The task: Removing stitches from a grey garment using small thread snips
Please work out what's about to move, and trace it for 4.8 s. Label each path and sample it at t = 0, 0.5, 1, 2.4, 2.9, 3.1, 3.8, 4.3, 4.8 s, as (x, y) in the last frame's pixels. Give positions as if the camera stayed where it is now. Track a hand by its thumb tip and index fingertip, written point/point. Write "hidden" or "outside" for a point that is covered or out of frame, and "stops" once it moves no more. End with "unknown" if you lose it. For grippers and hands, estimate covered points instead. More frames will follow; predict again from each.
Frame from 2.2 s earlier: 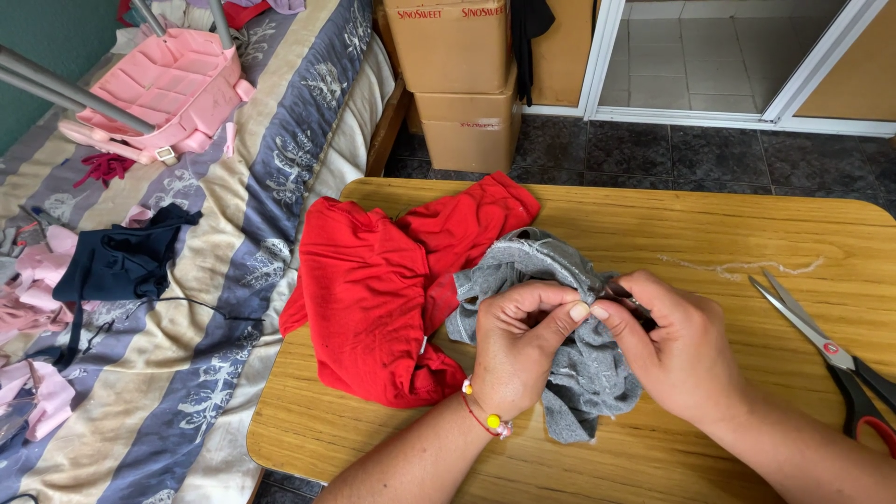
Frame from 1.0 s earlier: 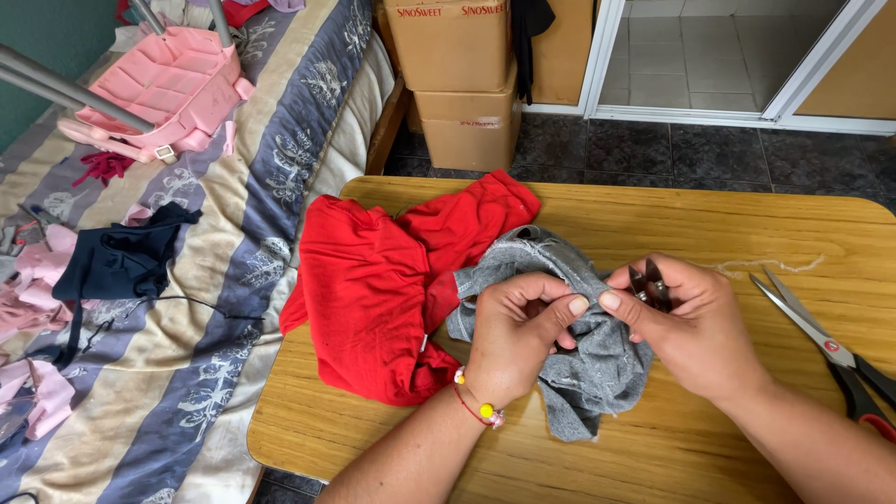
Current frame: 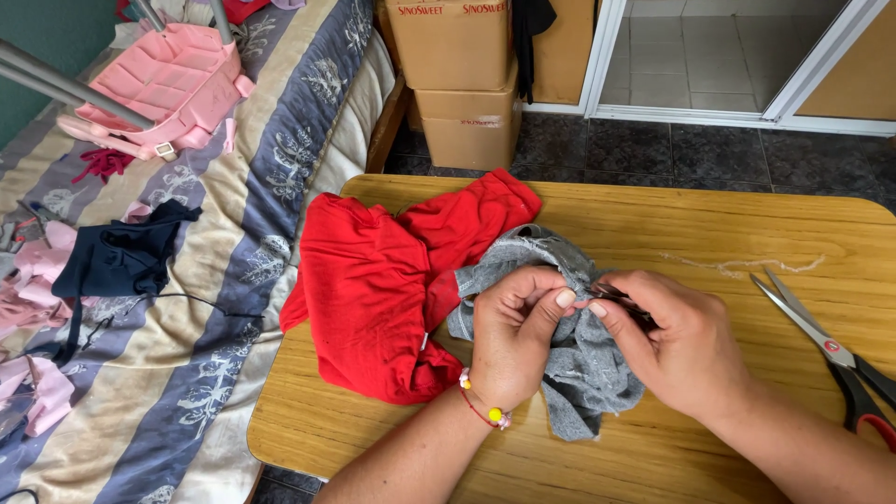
small dark thread snips: (622, 302) (622, 304) (622, 304) (607, 305) (630, 282) (653, 273) (642, 279) (637, 283) (648, 276)
left hand: (572, 290)/(571, 296) (572, 292)/(575, 299) (577, 294)/(574, 307) (581, 306)/(579, 314) (594, 311)/(592, 320) (597, 313)/(594, 324) (583, 303)/(565, 322) (583, 304)/(574, 310) (574, 293)/(573, 310)
right hand: (598, 308)/(601, 289) (597, 310)/(603, 291) (596, 310)/(601, 291) (596, 323)/(606, 311) (601, 300)/(602, 297) (607, 290)/(620, 290) (596, 285)/(609, 293) (592, 298)/(601, 301) (599, 284)/(609, 294)

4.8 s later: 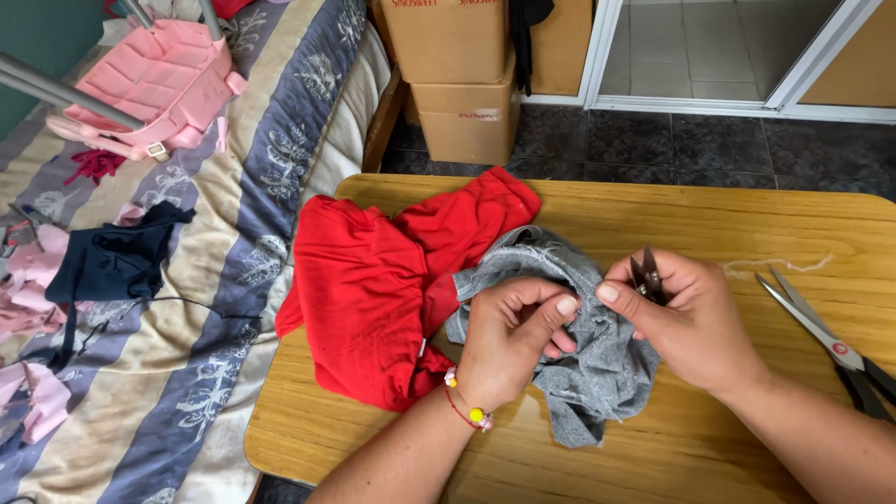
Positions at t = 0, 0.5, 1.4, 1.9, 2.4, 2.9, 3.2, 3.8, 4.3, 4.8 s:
small dark thread snips: (650, 281) (644, 285) (611, 303) (611, 304) stops
left hand: (574, 299)/(574, 316) (580, 309)/(577, 311) (569, 299)/(565, 300) (570, 298)/(566, 306) (577, 303)/(572, 305) (574, 301)/(569, 303) (574, 302)/(569, 304) (579, 305)/(574, 306) (579, 306)/(579, 310) (583, 310)/(586, 321)
right hand: (600, 290)/(610, 299) (598, 294)/(607, 304) (595, 315)/(592, 279) (595, 313)/(591, 279) (594, 315)/(594, 282) (595, 313)/(592, 282) (596, 314)/(592, 279) (597, 315)/(593, 282) (596, 318)/(591, 275) (597, 322)/(589, 276)

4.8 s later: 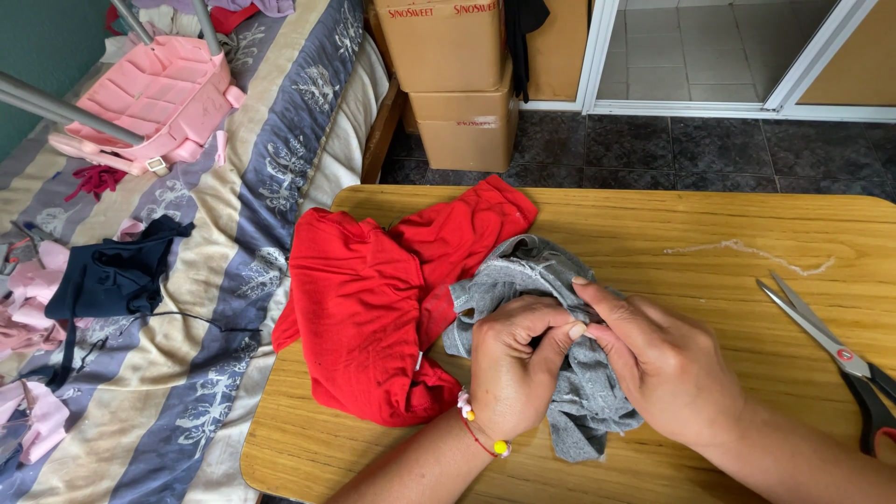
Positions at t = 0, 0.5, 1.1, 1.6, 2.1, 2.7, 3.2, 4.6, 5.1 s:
small dark thread snips: (605, 319) (626, 294) (638, 279) (644, 306) (662, 295) (655, 296) (647, 314) (619, 318) (613, 316)
left hand: (579, 321)/(582, 332) (583, 322)/(584, 321) (589, 326)/(586, 327) (593, 322)/(582, 332) (578, 317)/(587, 323) (586, 323)/(582, 335) (591, 324)/(580, 326) (559, 305)/(558, 308) (564, 308)/(565, 317)
right hand: (594, 333)/(585, 285) (596, 313)/(583, 293) (612, 284)/(592, 284) (592, 314)/(588, 310) (609, 301)/(608, 302) (604, 305)/(610, 308) (594, 317)/(600, 320) (598, 324)/(599, 300) (592, 322)/(593, 300)

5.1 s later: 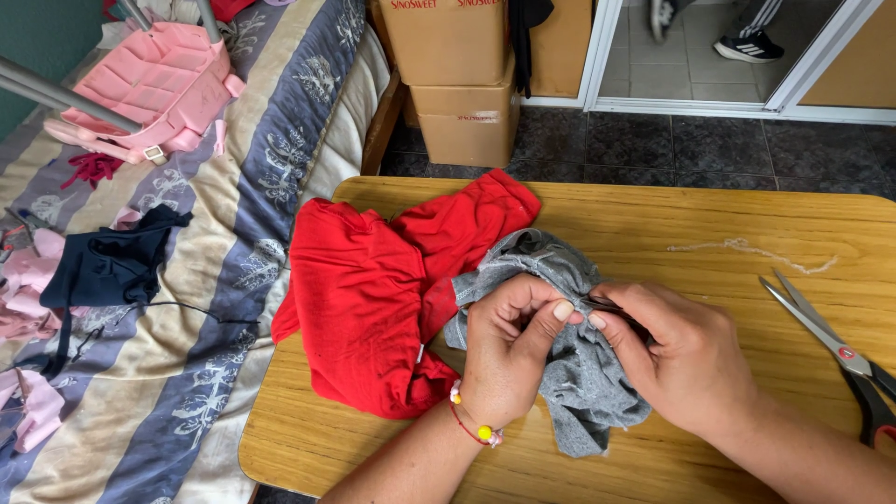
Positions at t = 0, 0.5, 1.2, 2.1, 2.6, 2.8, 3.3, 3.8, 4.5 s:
small dark thread snips: (619, 312) (619, 313) (617, 313) (635, 286) (645, 279) (636, 294) (653, 290) (658, 293) (652, 300)
left hand: (570, 303)/(570, 312) (572, 302)/(573, 315) (577, 306)/(573, 318) (583, 314)/(580, 316) (589, 319)/(581, 336) (592, 318)/(583, 333) (591, 317)/(580, 336) (577, 310)/(562, 331) (585, 316)/(568, 336)
right hand: (598, 318)/(599, 296) (597, 319)/(599, 299) (598, 322)/(600, 305) (604, 303)/(589, 284) (610, 297)/(614, 299) (600, 311)/(604, 313) (604, 308)/(613, 315) stops

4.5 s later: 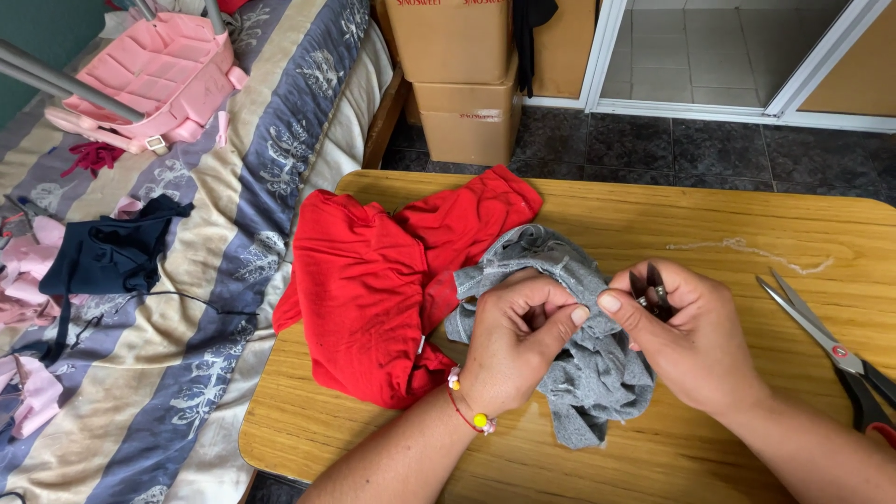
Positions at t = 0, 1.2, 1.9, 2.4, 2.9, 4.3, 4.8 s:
small dark thread snips: (652, 294) (652, 291) (626, 307) (619, 310) (616, 310) (643, 285) (648, 284)
left hand: (586, 308)/(569, 328) (583, 311)/(576, 313) (578, 300)/(572, 306) (579, 302)/(573, 312) (584, 306)/(578, 314) stops
right hand: (604, 299)/(614, 305) (606, 293)/(618, 302) (602, 318)/(609, 294) (598, 315)/(611, 315) (598, 314)/(609, 315) (600, 303)/(603, 302) (601, 301)/(610, 304)

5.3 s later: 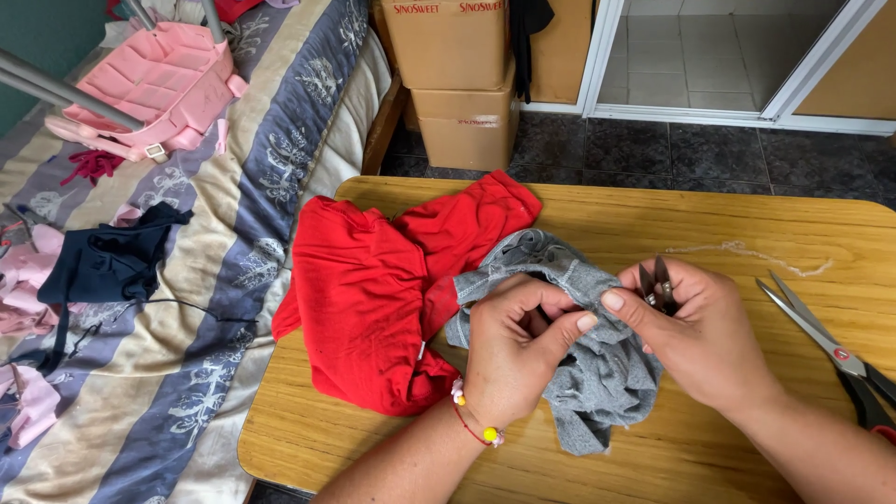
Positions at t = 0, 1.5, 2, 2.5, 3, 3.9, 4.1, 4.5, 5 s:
small dark thread snips: (658, 288) (618, 311) (617, 310) (615, 310) (616, 310) (606, 314) (625, 310) (639, 285) (656, 287)
left hand: (593, 314)/(575, 314) (576, 303)/(572, 313) (577, 303)/(576, 315) (576, 304)/(576, 313) (583, 309)/(580, 316) (589, 320)/(589, 333) (586, 312)/(582, 323) (596, 319)/(593, 326) (592, 310)/(576, 311)
right hand: (607, 296)/(624, 307) (600, 318)/(604, 304) (598, 318)/(602, 309) (598, 319)/(601, 311) (601, 319)/(603, 310) (603, 331)/(619, 327) (599, 324)/(623, 323) (602, 304)/(611, 303) (611, 293)/(622, 303)

